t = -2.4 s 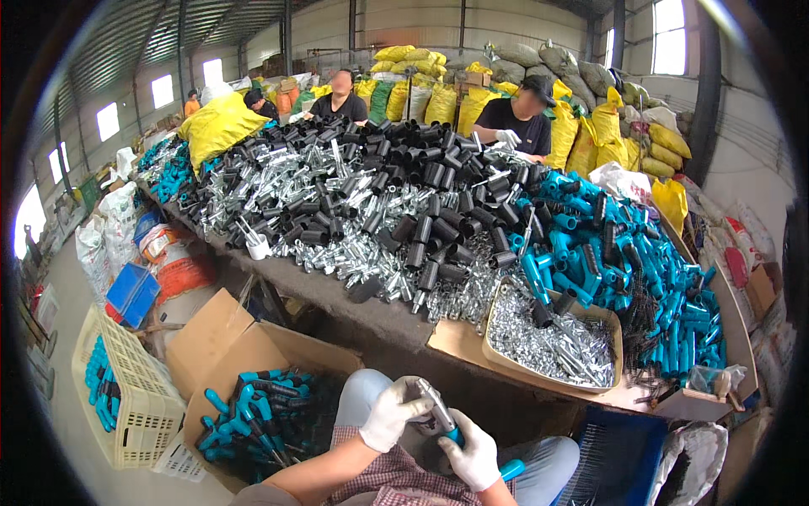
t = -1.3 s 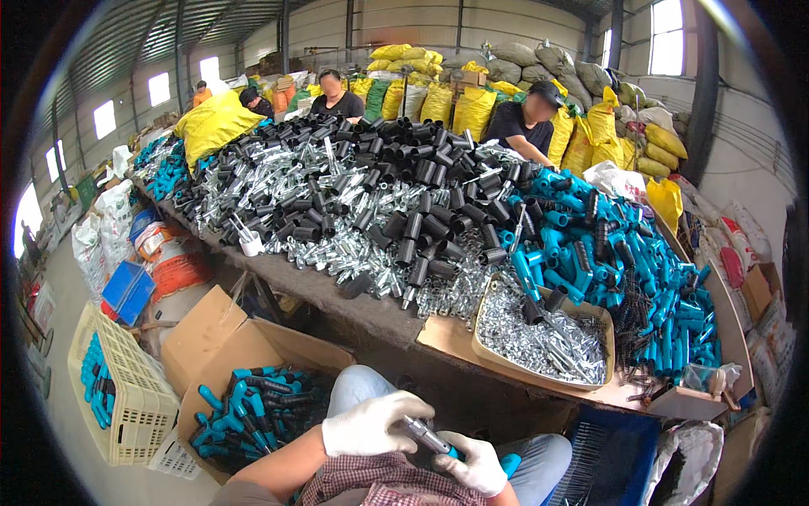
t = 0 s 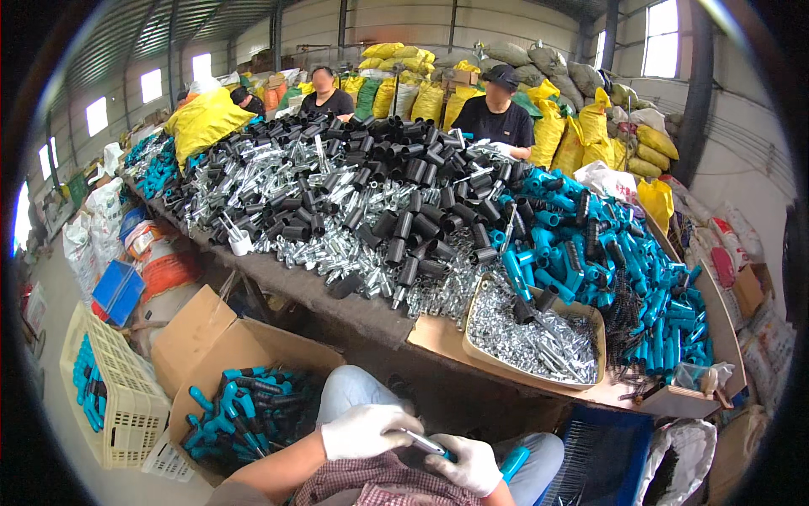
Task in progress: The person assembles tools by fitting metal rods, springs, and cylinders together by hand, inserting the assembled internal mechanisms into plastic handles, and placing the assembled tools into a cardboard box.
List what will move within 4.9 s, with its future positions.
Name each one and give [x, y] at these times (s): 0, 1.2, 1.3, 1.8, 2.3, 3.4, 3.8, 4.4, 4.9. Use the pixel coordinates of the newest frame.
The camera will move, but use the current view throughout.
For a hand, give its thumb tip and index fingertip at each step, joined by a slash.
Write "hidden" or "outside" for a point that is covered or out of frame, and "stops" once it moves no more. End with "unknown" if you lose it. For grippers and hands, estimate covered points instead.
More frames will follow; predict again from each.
teal and black tool handle with metal cylinder: [450, 455] [407, 451] [415, 457] [420, 457] [422, 454] [398, 410] [384, 383] [226, 368] hidden
left hand: [408, 441]/[416, 430] [431, 462]/[446, 434] [417, 462]/[421, 439] [426, 462]/[428, 443] [430, 459]/[430, 441] [445, 446]/[442, 444] [370, 402]/[368, 373] [229, 362]/[215, 355] [355, 307]/[354, 291]
right hand: [426, 459]/[431, 439] [450, 433]/[446, 432] [419, 442]/[414, 443] [420, 432]/[412, 434] [431, 425]/[421, 426] [445, 420]/[444, 415] [489, 435]/[480, 431] [465, 442]/[456, 438] [502, 364]/[501, 351]

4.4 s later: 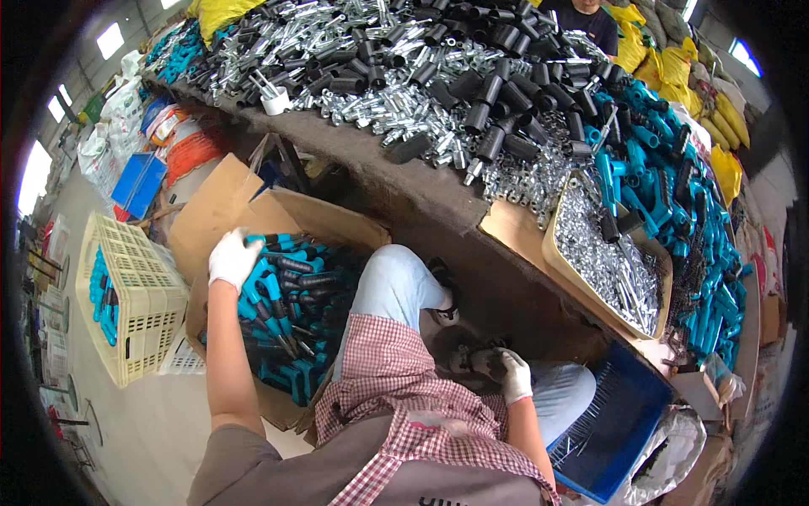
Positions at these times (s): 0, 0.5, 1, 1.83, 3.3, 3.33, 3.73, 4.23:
left hand: [259, 238]/[243, 230] [431, 178]/[429, 159] [448, 61]/[445, 56] [463, 58]/[460, 65] [499, 208]/[502, 182] [500, 208]/[503, 183] [496, 213]/[499, 187] [492, 184]/[495, 175]
right hand: [505, 355]/[496, 347] [586, 288]/[592, 273] unknown

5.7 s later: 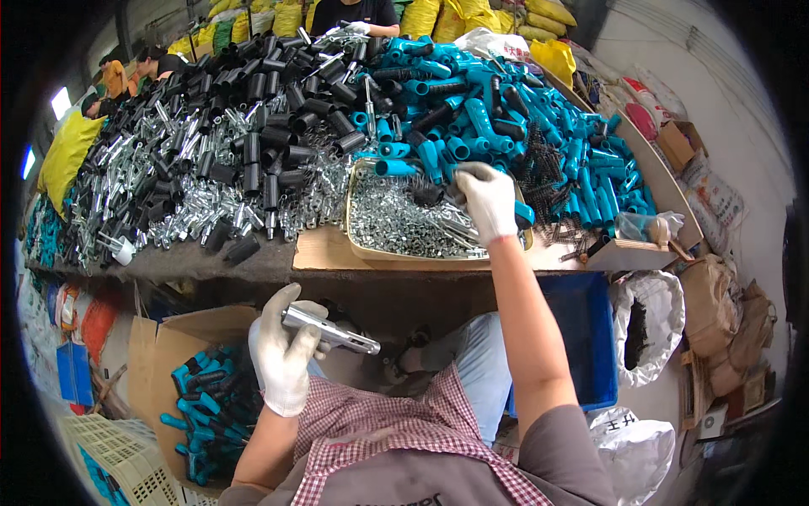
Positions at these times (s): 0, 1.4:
left hand: [315, 323]/[296, 287] [319, 330]/[305, 300]
right hand: [458, 176]/[452, 171] [412, 341]/[393, 334]

